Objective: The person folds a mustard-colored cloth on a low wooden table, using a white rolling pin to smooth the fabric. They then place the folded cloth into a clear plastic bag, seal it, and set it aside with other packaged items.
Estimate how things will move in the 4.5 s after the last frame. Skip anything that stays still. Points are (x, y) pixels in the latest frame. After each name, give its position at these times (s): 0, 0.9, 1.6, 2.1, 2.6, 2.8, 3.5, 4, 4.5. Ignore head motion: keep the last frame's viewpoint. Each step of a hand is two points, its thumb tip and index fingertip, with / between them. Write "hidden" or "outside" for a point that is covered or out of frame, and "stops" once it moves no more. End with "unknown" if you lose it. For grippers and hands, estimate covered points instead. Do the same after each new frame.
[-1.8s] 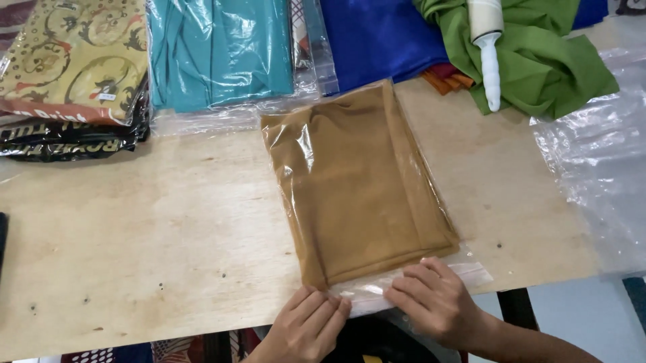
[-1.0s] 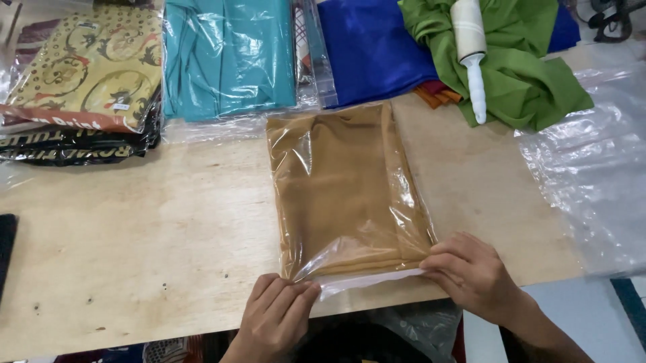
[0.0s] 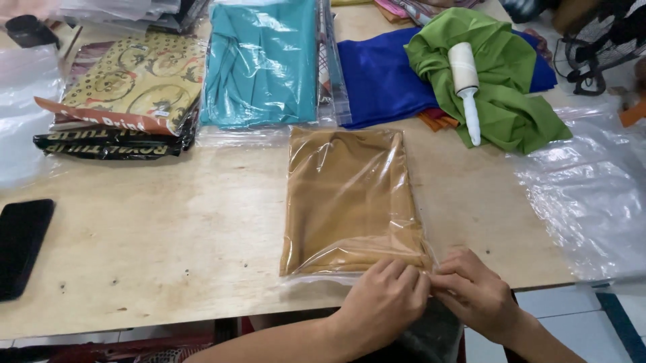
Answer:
mustard cloth in clear plastic bag: (351, 205) (359, 210) (353, 212) (356, 212) (378, 177) (403, 150) (387, 221) (390, 211) (387, 209)
left hand: (409, 283)/(411, 291) (437, 282)/(425, 297) (433, 285)/(421, 304) (416, 284)/(408, 300) (341, 216)/(330, 221) (308, 128)/(300, 125) (314, 144)/(299, 122) (362, 202)/(351, 161) (360, 203)/(350, 158)
right hand: (429, 287)/(430, 281) (443, 294)/(443, 290) (446, 295)/(441, 293) (442, 300)/(443, 291) (496, 178)/(499, 175) (558, 93)/(566, 89) (407, 126)/(410, 122) (374, 150)/(384, 116) (355, 191)/(357, 155)

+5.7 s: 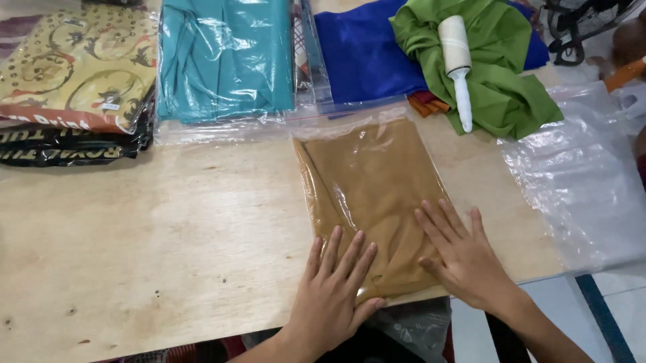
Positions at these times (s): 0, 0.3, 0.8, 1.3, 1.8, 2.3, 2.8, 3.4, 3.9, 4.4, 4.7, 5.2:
mustard cloth in clear plastic bag: (376, 202) (375, 203) (380, 206) (380, 209) (379, 210) (380, 207) (372, 209) (371, 230) (446, 272) (361, 198) (357, 205) (352, 205)
left hand: (387, 302)/(375, 245) (386, 287)/(373, 235) (350, 176)/(330, 143) (383, 157)/(375, 124) (363, 216)/(341, 171) (385, 272)/(365, 219) (381, 275)/(362, 222) (362, 325)/(380, 298) (402, 338)/(417, 300) (296, 130)/(259, 93) (323, 162)/(305, 124) (314, 164)/(303, 125)
right hand: (415, 263)/(416, 212) (411, 236)/(416, 184) (365, 146)/(368, 118) (380, 141)/(383, 110) (375, 139)/(386, 101) (380, 268)/(381, 216) (401, 282)/(402, 224) (411, 310)/(408, 277) (584, 262)/(569, 227) (382, 93)/(407, 61) (332, 141)/(340, 108) (298, 196)/(298, 147)

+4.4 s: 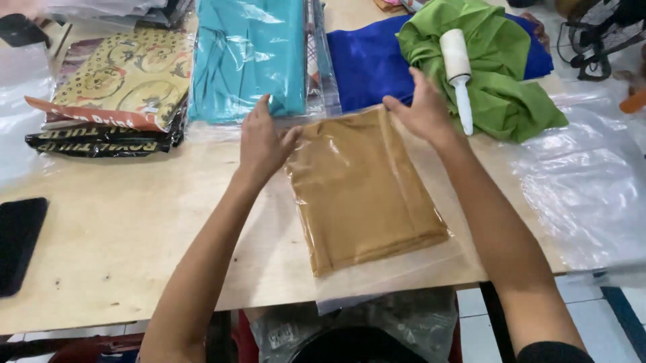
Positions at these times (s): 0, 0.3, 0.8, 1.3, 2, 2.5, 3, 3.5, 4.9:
mustard cloth in clear plastic bag: (363, 194) (360, 201) (355, 199) (354, 195) (356, 207) (367, 224) (374, 228) (373, 233) (257, 34)
left hand: (305, 128)/(273, 96) (329, 159)/(314, 126) (321, 161)/(313, 127) (329, 159)/(314, 125) (358, 265)/(355, 208) (371, 165)/(358, 133) (353, 231)/(323, 192) (315, 180)/(302, 165) (211, 56)/(188, 49)
right hand: (384, 98)/(409, 70) (339, 142)/(348, 113) (304, 187)/(306, 145) (373, 203)/(388, 160) (401, 273)/(403, 221) (371, 162)/(365, 133) (354, 154)/(363, 124) (380, 160)/(395, 142) (278, 20)/(298, 9)

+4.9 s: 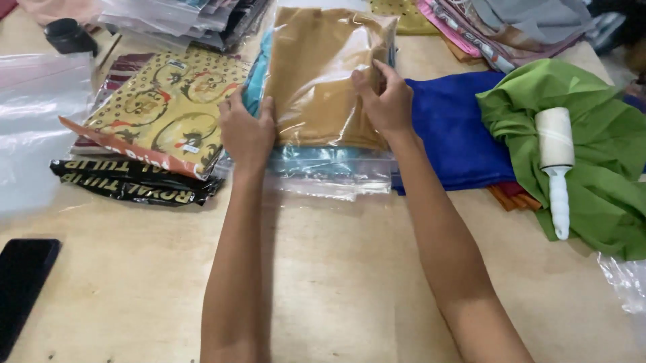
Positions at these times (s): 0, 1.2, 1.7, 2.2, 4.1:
mustard cloth in clear plastic bag: (325, 83) (285, 97) (303, 93) (194, 90) (180, 135)
turquoise cloth in clear plastic bag: (298, 153) (277, 168) (292, 170) (162, 173) (155, 172)
white and brown patterned cloth in clear plastic bag: hidden (358, 67) (312, 53) (266, 39) (119, 43)
left hand: (268, 100)/(243, 87) (256, 116)/(233, 144) (263, 113)/(241, 101) (145, 97)/(114, 78) (145, 108)/(141, 19)
right hand: (356, 73)/(377, 59) (324, 117)/(352, 72) (335, 114)/(352, 99) (227, 98)/(237, 68) outside

